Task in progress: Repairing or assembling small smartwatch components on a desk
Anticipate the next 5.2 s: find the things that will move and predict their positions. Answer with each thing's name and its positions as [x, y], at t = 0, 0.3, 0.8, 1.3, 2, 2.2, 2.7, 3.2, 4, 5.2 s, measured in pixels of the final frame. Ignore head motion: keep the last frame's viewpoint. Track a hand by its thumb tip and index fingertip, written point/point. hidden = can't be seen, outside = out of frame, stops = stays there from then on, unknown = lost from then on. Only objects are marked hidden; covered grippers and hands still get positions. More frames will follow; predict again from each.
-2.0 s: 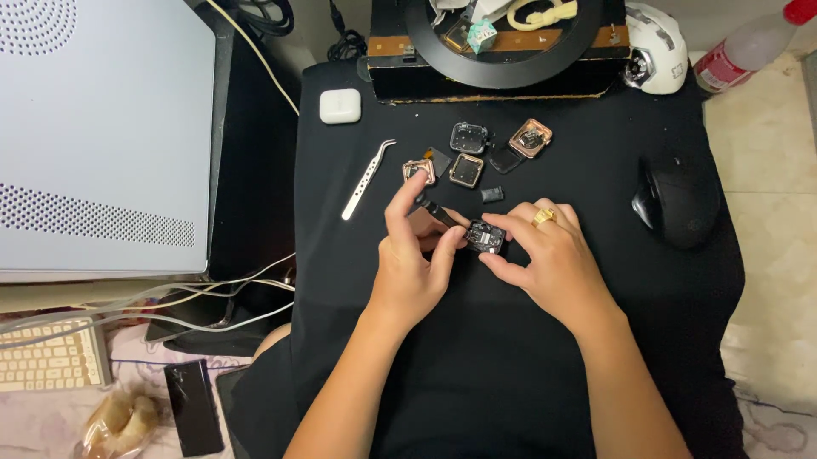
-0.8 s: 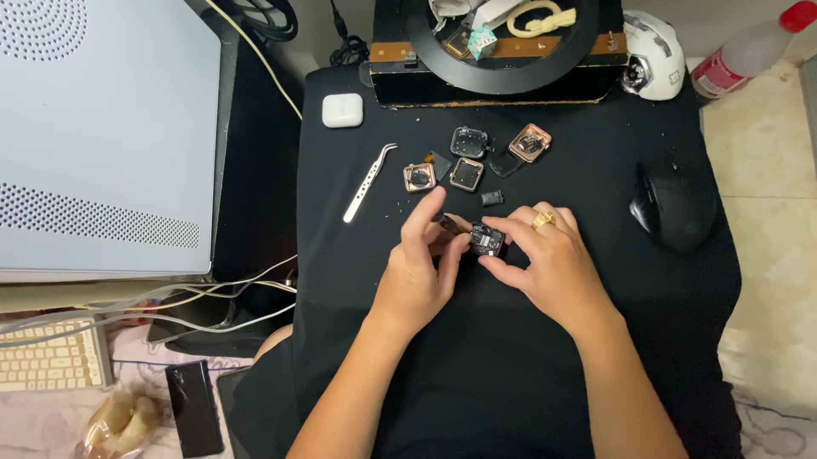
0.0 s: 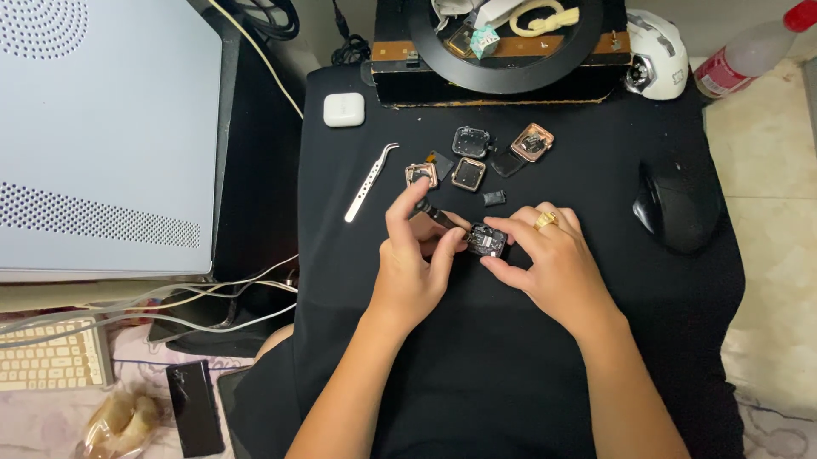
black precision screwdriver: [442, 218] [445, 221] [440, 218] [440, 221] [455, 230] [452, 229] [448, 228] [448, 222] [452, 226] [456, 231]
left hand: [455, 230]/[423, 181] [456, 232]/[425, 184] [455, 232]/[424, 184] [456, 233]/[423, 190] [468, 239]/[445, 194] [468, 242]/[443, 196] [464, 237]/[435, 194] [460, 236]/[434, 189] [465, 237]/[443, 192] [467, 238]/[454, 195]
right hand: [485, 257]/[488, 228] [485, 256]/[488, 227] [486, 257]/[489, 227] [486, 257]/[490, 226] [487, 259]/[491, 227] [489, 261]/[490, 228] [490, 256]/[490, 221] [488, 271]/[493, 219] stops

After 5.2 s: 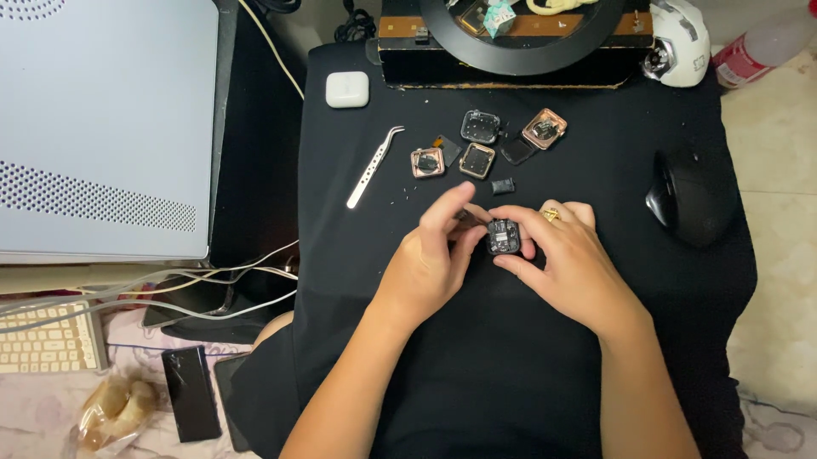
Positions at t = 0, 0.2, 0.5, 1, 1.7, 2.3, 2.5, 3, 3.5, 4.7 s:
black precision screwdriver: [466, 221] [477, 223] [496, 226] [492, 224] [491, 227] [492, 224] [491, 228] [465, 216] [453, 202] [406, 163]
left hand: [477, 228]/[466, 182] [491, 230]/[500, 187] [492, 235]/[504, 181] [490, 234]/[492, 177] [491, 236]/[492, 181] [490, 235]/[487, 178] [493, 234]/[491, 180] [478, 220]/[448, 163] [468, 212]/[433, 151] [424, 207]/[392, 151]

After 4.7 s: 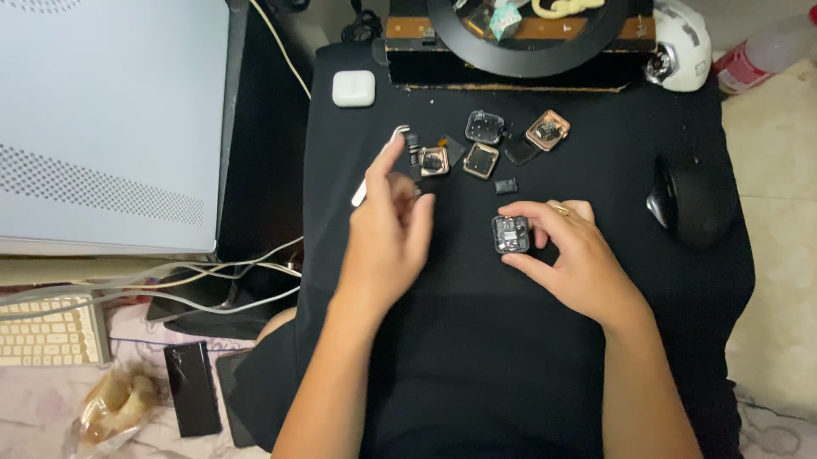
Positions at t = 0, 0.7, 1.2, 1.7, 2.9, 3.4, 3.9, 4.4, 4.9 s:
opened black smartwatch body: [511, 235] [515, 232] [524, 227] [544, 218] [543, 224] hidden hidden hidden [540, 202]
black precision screwdriver: [414, 159] [462, 239] [462, 239] [462, 239] [462, 239] [438, 215] [506, 230] [501, 230] [489, 195]
curved silver tweezers: [370, 176] [374, 168] [373, 163] [368, 162] [377, 149] [370, 131] [370, 149] [392, 176] [416, 206]
left hand: [428, 205]/[397, 149] [382, 193]/[364, 184] [366, 184]/[353, 189] [363, 177]/[349, 182] [375, 189]/[399, 183] [348, 176]/[387, 164] [338, 166]/[347, 156] [421, 210]/[425, 205] [431, 194]/[441, 203]
right hand: [511, 261]/[507, 213] [510, 261]/[509, 209] [510, 254]/[521, 203] [528, 246]/[545, 197] [527, 230]/[507, 209] [458, 208]/[449, 198] [520, 231]/[516, 223] [528, 225]/[513, 185] [556, 195]/[535, 161]

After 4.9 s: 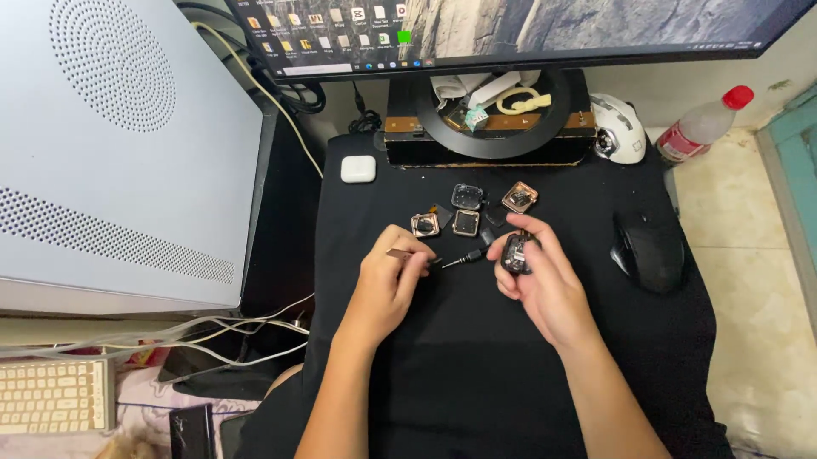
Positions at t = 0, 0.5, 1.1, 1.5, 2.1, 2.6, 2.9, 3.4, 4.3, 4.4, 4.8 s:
opened black smartwatch body: [516, 254] [497, 267] [500, 269] [501, 270] [505, 270] [504, 270] [503, 269] [495, 273] [510, 281] [504, 285] [505, 287]
curved silver tweezers: [411, 256] [436, 275] [452, 283] [450, 283] [451, 288] [450, 287] [449, 293] [360, 250] [364, 230] stops
left hand: [424, 249]/[433, 256] [461, 273]/[450, 274] [475, 276]/[471, 276] [475, 274]/[469, 274] [482, 275]/[474, 277] [480, 273]/[474, 274] [481, 280]/[477, 282] [374, 248]/[366, 252] [373, 238]/[364, 220] [391, 239]/[389, 225] [467, 272]/[460, 259]
right hand: [528, 247]/[509, 221] [521, 251]/[493, 243] [521, 261]/[497, 252] [522, 262]/[501, 254] [526, 261]/[507, 253] [525, 261]/[505, 251] [523, 259]/[503, 250] [497, 268]/[491, 247] [502, 287]/[491, 262] [497, 288]/[486, 267] [492, 301]/[488, 261]

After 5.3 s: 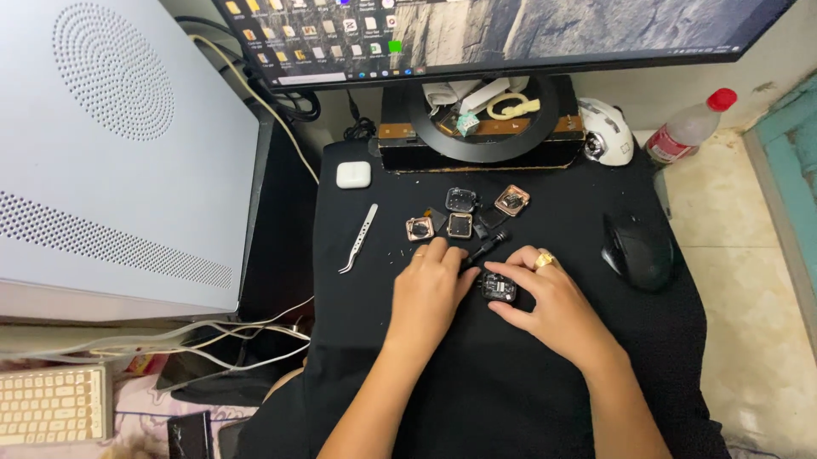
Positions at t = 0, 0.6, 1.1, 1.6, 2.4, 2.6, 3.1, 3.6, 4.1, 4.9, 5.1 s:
black precision screwdriver: [474, 255] [429, 262] [467, 281] [474, 285] [487, 293] [491, 295] hidden hidden hidden hidden hidden
left hand: [471, 274]/[459, 262] [442, 273]/[388, 228] [478, 288]/[458, 251] [488, 291]/[492, 266] [499, 298]/[525, 289] stops

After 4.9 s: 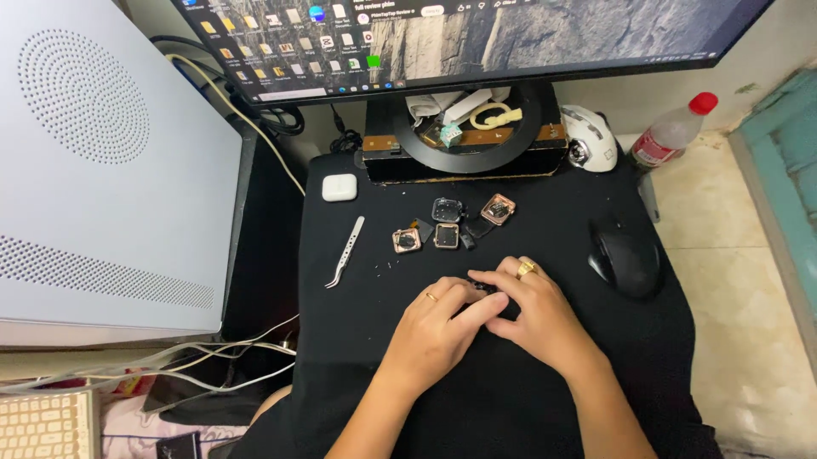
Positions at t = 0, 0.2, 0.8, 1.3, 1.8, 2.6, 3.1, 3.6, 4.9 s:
left hand: [483, 308]/[501, 297] [479, 307]/[501, 295] [482, 305]/[501, 293] [479, 305]/[500, 291] [483, 303]/[502, 293] [480, 302]/[499, 284] [484, 303]/[504, 283] [481, 302]/[501, 283] [484, 301]/[491, 275]
right hand: [484, 312]/[470, 275] [483, 310]/[473, 278] [484, 309]/[470, 274] [487, 306]/[480, 284] [484, 308]/[469, 274] [482, 312]/[471, 277] [485, 312]/[476, 282] [484, 312]/[473, 278] [487, 315]/[482, 296]

